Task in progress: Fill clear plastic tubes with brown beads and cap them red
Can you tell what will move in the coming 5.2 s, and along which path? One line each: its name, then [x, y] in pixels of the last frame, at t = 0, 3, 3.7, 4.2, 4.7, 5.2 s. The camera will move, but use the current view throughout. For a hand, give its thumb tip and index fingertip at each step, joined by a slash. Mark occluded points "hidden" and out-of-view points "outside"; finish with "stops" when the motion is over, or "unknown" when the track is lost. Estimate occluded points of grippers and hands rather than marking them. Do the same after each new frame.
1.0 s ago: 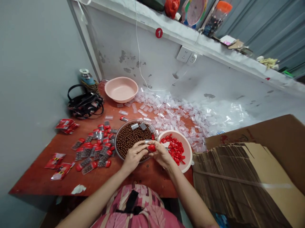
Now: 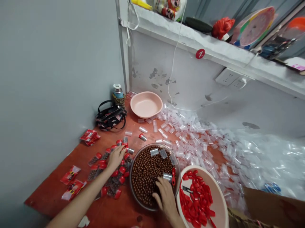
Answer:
bunch of empty clear tubes: hidden [190, 144] [169, 153] [163, 160] stops
left hand: [125, 149]/[126, 146] [196, 143]/[192, 141] [172, 149]/[172, 143] [161, 156]/[159, 146] [127, 223]/[130, 209] unknown
right hand: [157, 194]/[157, 183] [192, 146]/[192, 143] [170, 158]/[176, 146] [182, 166]/[185, 157] [183, 156]/[181, 150] [180, 151]/[176, 145]

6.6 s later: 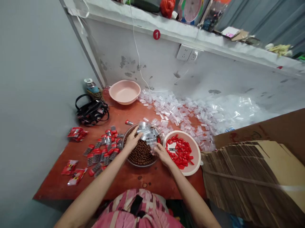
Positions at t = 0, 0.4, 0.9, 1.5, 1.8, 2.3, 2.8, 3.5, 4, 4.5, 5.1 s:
clear plastic tube: [153, 148] [141, 148] [142, 150] [141, 149] [141, 151] [142, 150] [139, 145] [141, 146] [141, 151] [143, 150] [144, 148]
red cap: hidden hidden hidden [157, 141] [157, 141] [157, 141] [159, 140] [154, 142] [144, 152] [147, 149] [148, 149]
left hand: [142, 134]/[140, 127] [141, 147]/[142, 146] [130, 152]/[131, 151] [140, 152]/[142, 146] [139, 153]/[142, 148] [141, 152]/[144, 148] [142, 148]/[143, 145] [139, 143]/[143, 141] [143, 148]/[145, 143] [143, 153]/[146, 147] [142, 151]/[145, 146]
right hand: [154, 147]/[152, 144] [142, 151]/[141, 145] [144, 152]/[142, 150] [142, 154]/[142, 145] [143, 153]/[141, 147] [144, 155]/[143, 146] [160, 142]/[159, 141] [157, 145]/[158, 143] [147, 157]/[144, 148] [149, 152]/[147, 146] [150, 153]/[146, 144]

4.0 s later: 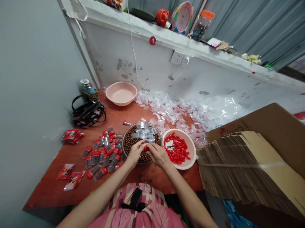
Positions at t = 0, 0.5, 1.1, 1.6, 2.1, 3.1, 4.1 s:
clear plastic tube: [143, 146] [145, 146] [146, 144] [141, 145] [137, 146] [138, 146] [133, 146]
left hand: [146, 144]/[147, 140] [145, 148]/[147, 144] [144, 147]/[147, 142] [141, 144]/[143, 141] [136, 147]/[137, 143] [136, 147]/[138, 143] [131, 146]/[134, 142]
right hand: [149, 152]/[147, 144] [152, 147]/[149, 142] [153, 148]/[149, 140] [152, 145]/[150, 142] [140, 149]/[139, 150] [148, 142]/[145, 140] [143, 149]/[143, 146]

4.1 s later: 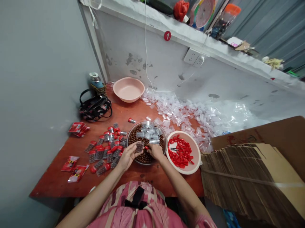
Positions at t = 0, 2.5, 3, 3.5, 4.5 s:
clear plastic tube: [140, 147] hidden [154, 142] [151, 148] [148, 153]
red cap: [146, 148] [154, 151] [163, 146] [156, 150] [152, 154]
right hand: [148, 150]/[148, 146] [158, 157]/[157, 148] [167, 154]/[166, 146] [162, 156]/[158, 149] [161, 155]/[155, 152]

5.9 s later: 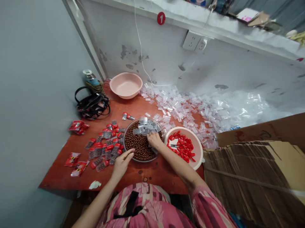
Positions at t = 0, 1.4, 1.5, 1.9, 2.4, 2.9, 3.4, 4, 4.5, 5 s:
clear plastic tube: [151, 135] [140, 147] [139, 145] [140, 147] [140, 147] [143, 148] [140, 144] [146, 147] [159, 148] [153, 153]
red cap: hidden hidden hidden hidden hidden hidden hidden hidden [171, 141] [157, 152]
left hand: [132, 154]/[133, 150] [120, 148]/[124, 145] [122, 149]/[125, 145] [136, 148]/[138, 142] [125, 152]/[128, 148] [141, 150]/[144, 144] [140, 149]/[142, 142] [145, 148]/[145, 144] [157, 150]/[159, 145] [152, 156]/[155, 150]
right hand: [149, 138]/[148, 138] [139, 150]/[138, 144] [138, 149]/[138, 141] [140, 152]/[140, 142] [139, 150]/[137, 143] [144, 153]/[144, 144] [151, 151]/[151, 142] [175, 140]/[173, 139] [170, 145]/[171, 143] [160, 157]/[160, 147]

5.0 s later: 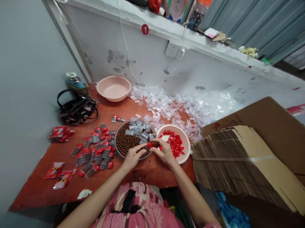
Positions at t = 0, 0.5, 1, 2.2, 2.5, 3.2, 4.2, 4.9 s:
clear plastic tube: [145, 148] [142, 152] [137, 143] [98, 140] hidden hidden hidden hidden
red cap: [150, 145] [146, 150] [141, 140] hidden hidden hidden hidden hidden
clear plastic tube: hidden hidden hidden [145, 134] [143, 134] [138, 143] [131, 144] [133, 144]
left hand: [145, 150]/[147, 145] [143, 152]/[147, 148] [138, 144]/[141, 139] [101, 141]/[100, 137] [114, 143]/[114, 139] [137, 151]/[140, 148] [129, 147]/[130, 141] [132, 146]/[133, 141]
right hand: [152, 149]/[152, 141] [148, 154]/[147, 152] [154, 148]/[151, 140] [146, 137]/[145, 135] [143, 139]/[144, 135] [137, 146]/[137, 140] [134, 146]/[133, 141] [162, 138]/[160, 137]

